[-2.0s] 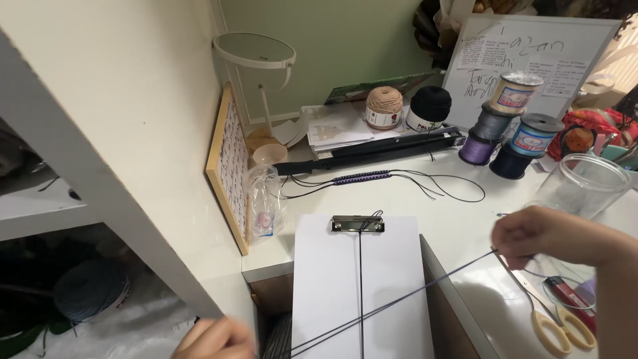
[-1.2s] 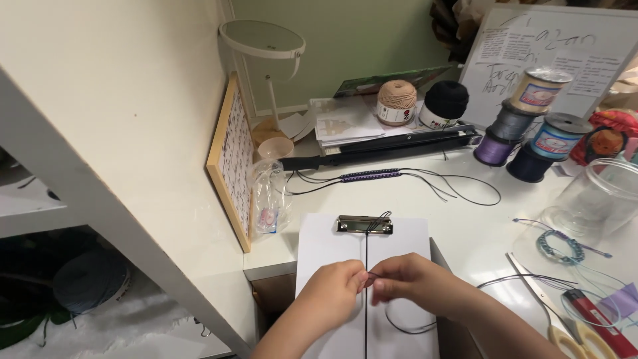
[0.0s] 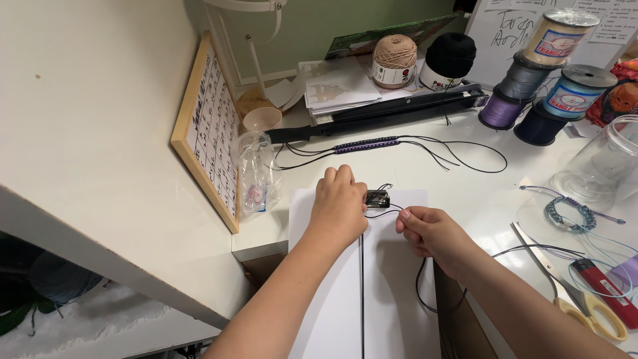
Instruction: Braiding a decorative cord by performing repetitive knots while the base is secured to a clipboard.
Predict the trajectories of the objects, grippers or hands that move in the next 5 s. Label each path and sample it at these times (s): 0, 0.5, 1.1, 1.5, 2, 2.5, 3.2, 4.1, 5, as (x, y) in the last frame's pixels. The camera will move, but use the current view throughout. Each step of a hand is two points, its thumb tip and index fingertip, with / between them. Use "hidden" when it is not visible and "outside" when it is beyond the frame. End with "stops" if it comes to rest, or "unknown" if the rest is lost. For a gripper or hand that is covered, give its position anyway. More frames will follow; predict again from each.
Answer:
dark navy braiding cord: (421, 269) (422, 268) (423, 269) (423, 263) (423, 266) (422, 266) (419, 277) (386, 230) (394, 233)
left hand: (360, 205)/(359, 208) (361, 202)/(357, 204) (354, 240)/(356, 242) (361, 219)/(366, 221) (360, 218)/(364, 219) (360, 218)/(363, 221) (369, 250)/(359, 214) (328, 231)/(328, 227) (343, 232)/(345, 222)
right hand: (402, 212)/(394, 232) (400, 214)/(394, 236) (398, 216)/(398, 237) (407, 206)/(400, 228) (404, 210)/(397, 231) (402, 212)/(396, 234) (380, 239)/(392, 261) (382, 234)/(387, 254) (422, 237)/(415, 251)

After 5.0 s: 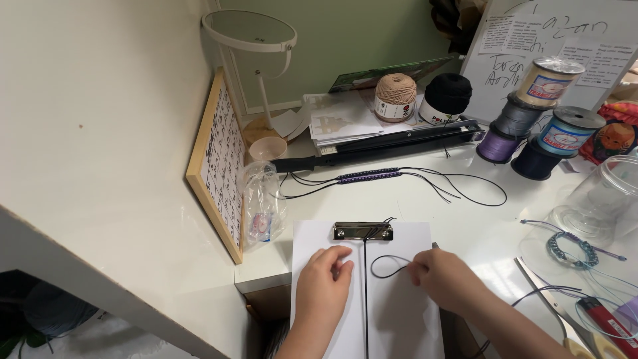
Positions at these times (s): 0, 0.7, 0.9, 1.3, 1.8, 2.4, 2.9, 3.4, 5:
dark navy braiding cord: (399, 265) (375, 264) (374, 264) (377, 262) (382, 263) (385, 260) (378, 259) (378, 259) hidden
left hand: (348, 264)/(350, 254) (337, 262)/(338, 265) (338, 259)/(338, 266) (356, 259)/(359, 261) (365, 270)/(385, 259) (373, 264)/(384, 241) (372, 266)/(381, 238) (369, 260)/(370, 234) unknown
right hand: (427, 271)/(421, 286) (390, 266)/(390, 285) (390, 266)/(391, 285) (387, 264)/(391, 286) (394, 265)/(391, 284) (390, 264)/(395, 280) (382, 263)/(385, 273) (381, 261)/(386, 274) (377, 275)/(368, 267)

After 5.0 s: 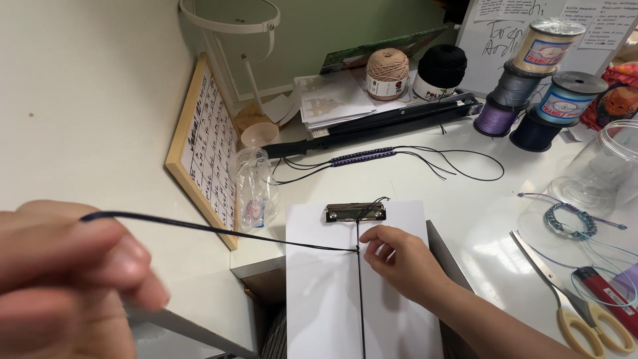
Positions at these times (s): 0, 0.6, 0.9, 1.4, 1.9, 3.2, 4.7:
dark navy braiding cord: hidden (342, 254) (356, 248) (355, 241) (358, 241) (358, 241) (360, 247)

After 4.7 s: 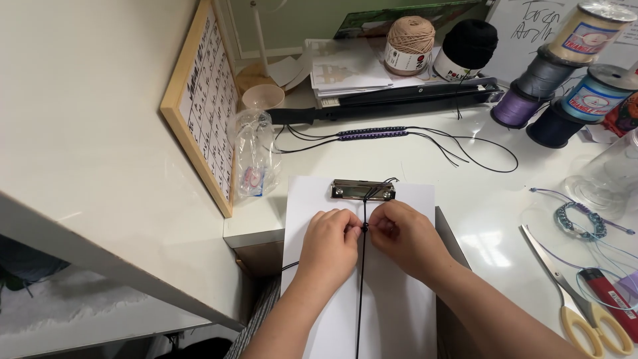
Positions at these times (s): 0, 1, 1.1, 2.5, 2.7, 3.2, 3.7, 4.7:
dark navy braiding cord: (364, 227) (372, 226) (373, 224) (392, 241) (394, 240) (395, 247) (405, 280) (403, 269)
left hand: (354, 228)/(358, 230) (351, 233)/(354, 219) (362, 229)/(366, 219) (349, 253)/(357, 245) (362, 235)/(363, 220) (358, 223)/(365, 232) (357, 218)/(359, 230) (357, 233)/(362, 230)
right hand: (371, 234)/(374, 227) (385, 229)/(382, 224) (384, 230)/(382, 224) (388, 222)/(382, 223) (386, 224)/(383, 228) (382, 226)/(378, 222) (372, 229)/(368, 220) (376, 224)/(374, 235)

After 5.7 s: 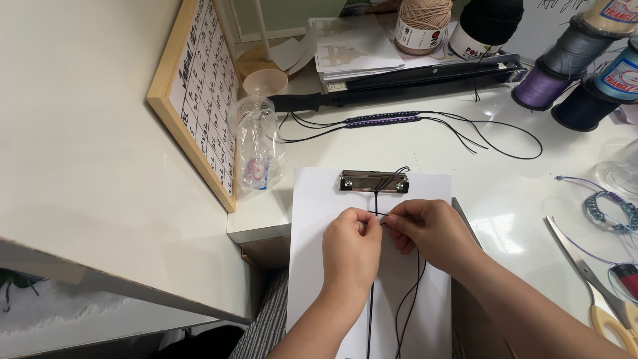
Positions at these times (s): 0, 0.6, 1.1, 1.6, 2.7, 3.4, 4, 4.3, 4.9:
dark navy braiding cord: (418, 264) (414, 267) (417, 268) (415, 282) (410, 266) (409, 266) (407, 268) (381, 253) (370, 225)
left hand: (372, 221)/(376, 229) (369, 234)/(377, 228) (367, 230)/(377, 226) (362, 230)/(372, 225) (363, 220)/(365, 220) (364, 224)/(363, 223) (365, 228)/(362, 222) (360, 229)/(361, 226) unknown
right hand: (389, 219)/(389, 233) (399, 219)/(388, 220) (398, 224)/(390, 224) (384, 221)/(380, 220) (382, 222)/(369, 217) (381, 226)/(371, 215) (381, 229)/(372, 220) (380, 230)/(372, 223) (377, 232)/(365, 223)

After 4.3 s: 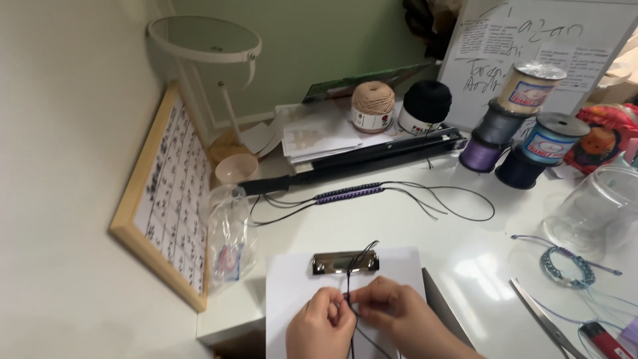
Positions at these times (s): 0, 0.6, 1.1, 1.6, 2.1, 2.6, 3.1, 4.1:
dark navy braiding cord: (363, 335) (349, 304) (347, 307) (349, 309) (352, 316) (355, 312) (361, 304) (370, 308)
right hand: (358, 310)/(350, 302) (357, 311)/(344, 302) (357, 312)/(348, 301) (359, 312)/(348, 305) (349, 320)/(359, 312) (366, 300)/(370, 303) (370, 296)/(378, 298) (377, 289)/(379, 287)

